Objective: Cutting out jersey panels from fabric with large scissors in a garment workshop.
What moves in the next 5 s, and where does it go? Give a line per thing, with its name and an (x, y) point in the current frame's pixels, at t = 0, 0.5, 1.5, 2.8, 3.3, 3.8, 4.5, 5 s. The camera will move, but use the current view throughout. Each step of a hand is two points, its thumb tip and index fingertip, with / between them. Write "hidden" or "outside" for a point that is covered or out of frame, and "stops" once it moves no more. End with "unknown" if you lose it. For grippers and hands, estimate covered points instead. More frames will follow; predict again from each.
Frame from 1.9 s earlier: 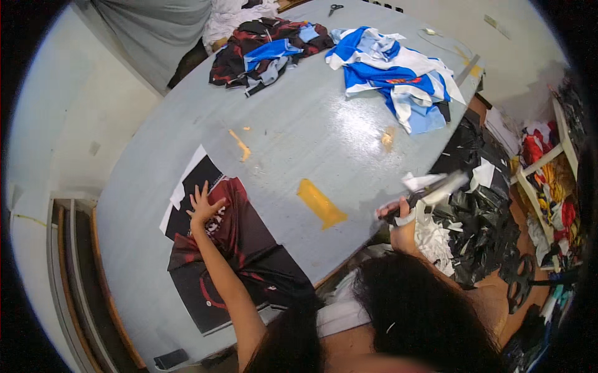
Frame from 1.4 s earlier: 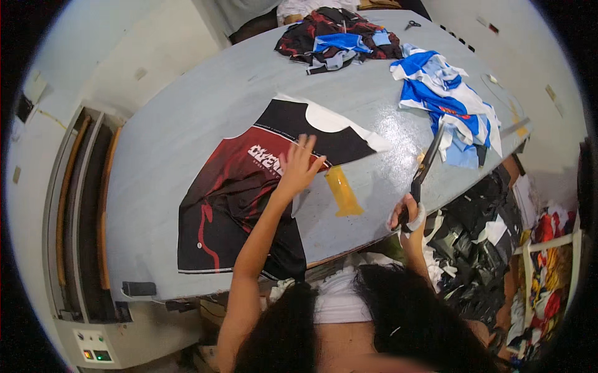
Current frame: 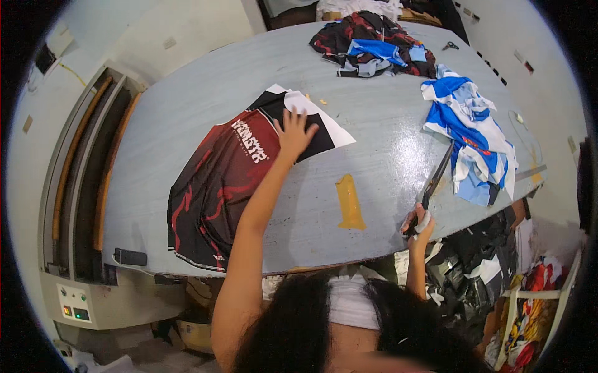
large tailor's scissors: (428, 192) (380, 231) (350, 231) (350, 227) (352, 222) (350, 217) (344, 206) (342, 200)
left hand: (315, 127)/(305, 110) (327, 182)/(324, 157) (335, 178)/(335, 156) (336, 178)/(335, 156) (335, 178)/(329, 153) (336, 179)/(329, 153) unknown
right hand: (421, 203)/(416, 216) (398, 255)/(384, 270) (341, 263)/(353, 273) (342, 253)/(353, 268) (344, 248)/(358, 264) (339, 243)/(356, 255) (336, 227)/(351, 249) (334, 221)/(351, 242)

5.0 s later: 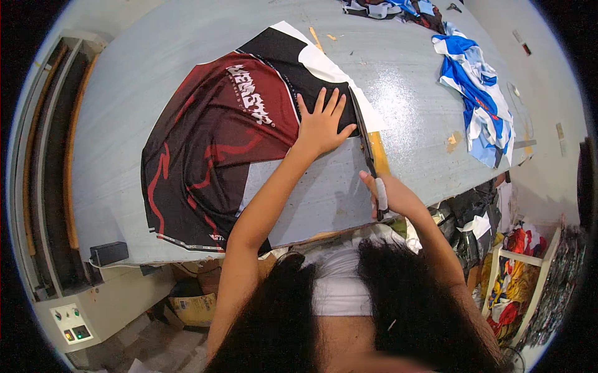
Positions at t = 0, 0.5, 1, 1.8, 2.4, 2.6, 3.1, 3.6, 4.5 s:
black and red jersey panel: hidden hidden (239, 124) (245, 144) (243, 153) (242, 156) hidden hidden (241, 155)
large tailor's scissors: (367, 151) (365, 138) (365, 131) (397, 195) (391, 194) (394, 190) (388, 186) (385, 186) (384, 193)
right hand: (361, 175)/(376, 199) (358, 161)/(375, 187) (360, 151)/(376, 179) (407, 231)/(408, 232) (421, 237)/(420, 216) (423, 227)/(428, 205) (420, 220)/(423, 198) (418, 216)/(423, 199) (412, 218)/(423, 211)

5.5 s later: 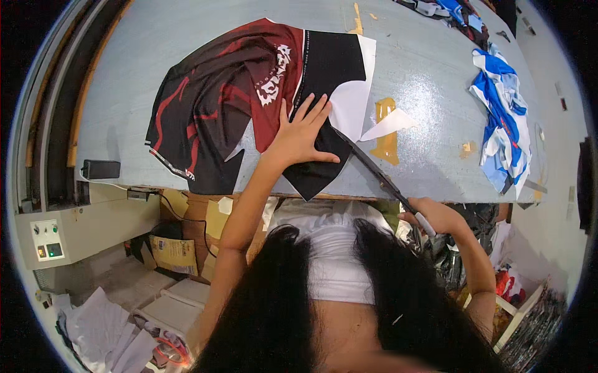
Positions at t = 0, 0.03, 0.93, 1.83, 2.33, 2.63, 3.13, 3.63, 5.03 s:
black and red jersey panel: hidden hidden (253, 97) (251, 99) (249, 103) (246, 107) stops
large tailor's scissors: (384, 179) (384, 179) (367, 173) (365, 179) (365, 180) (364, 174) (354, 171) (354, 172) (349, 162)
right hand: (400, 217)/(414, 214) (400, 217)/(414, 215) (373, 210)/(393, 218) (370, 217)/(384, 220) (368, 218)/(382, 222) (369, 212)/(380, 213) (355, 205)/(374, 216) (353, 207)/(369, 213) (346, 194)/(366, 206)

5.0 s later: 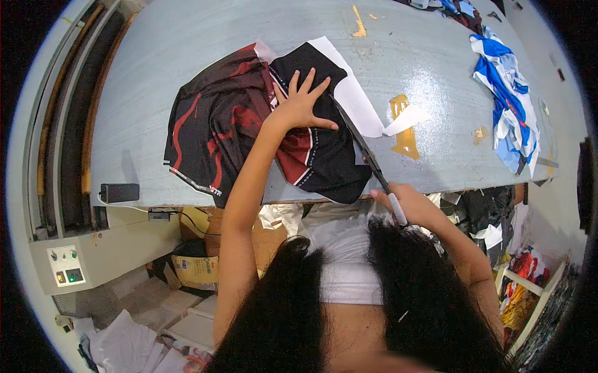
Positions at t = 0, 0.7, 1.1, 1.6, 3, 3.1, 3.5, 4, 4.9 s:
large tailor's scissors: (371, 161) (375, 153) (368, 146) (366, 147) (355, 133) (354, 133) (355, 133) (360, 130) (394, 131)
white fabric offcut: (363, 110) (363, 110) (363, 110) (363, 110) (363, 110) (363, 110) (363, 110) (363, 110) (406, 108)
left hand: (333, 132)/(329, 81) (326, 119)/(325, 74) unknown
right hand: (372, 192)/(392, 203) (380, 184)/(397, 201) (371, 174)/(389, 187) (369, 178)/(388, 186) (354, 158)/(379, 169) (355, 158)/(379, 170) (355, 159)/(379, 172) (361, 161)/(386, 182) (389, 148)/(396, 176)

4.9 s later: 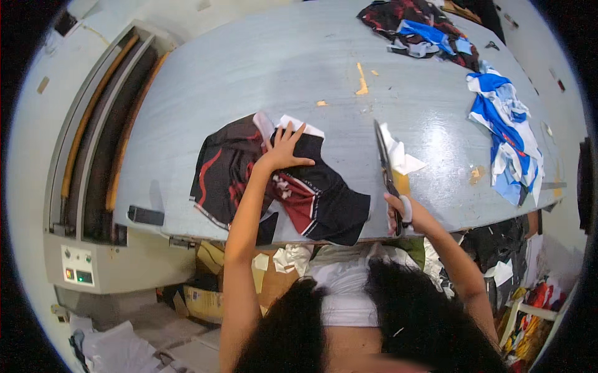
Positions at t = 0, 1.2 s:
black and red jersey panel: (278, 181) (292, 165)
large tailor's scissors: (389, 179) (419, 196)
white fabric offcut: (400, 157) (475, 206)
left hand: (313, 166)/(303, 126) (358, 123)/(357, 117)
right hand: (384, 195)/(392, 220) (422, 219)/(410, 227)

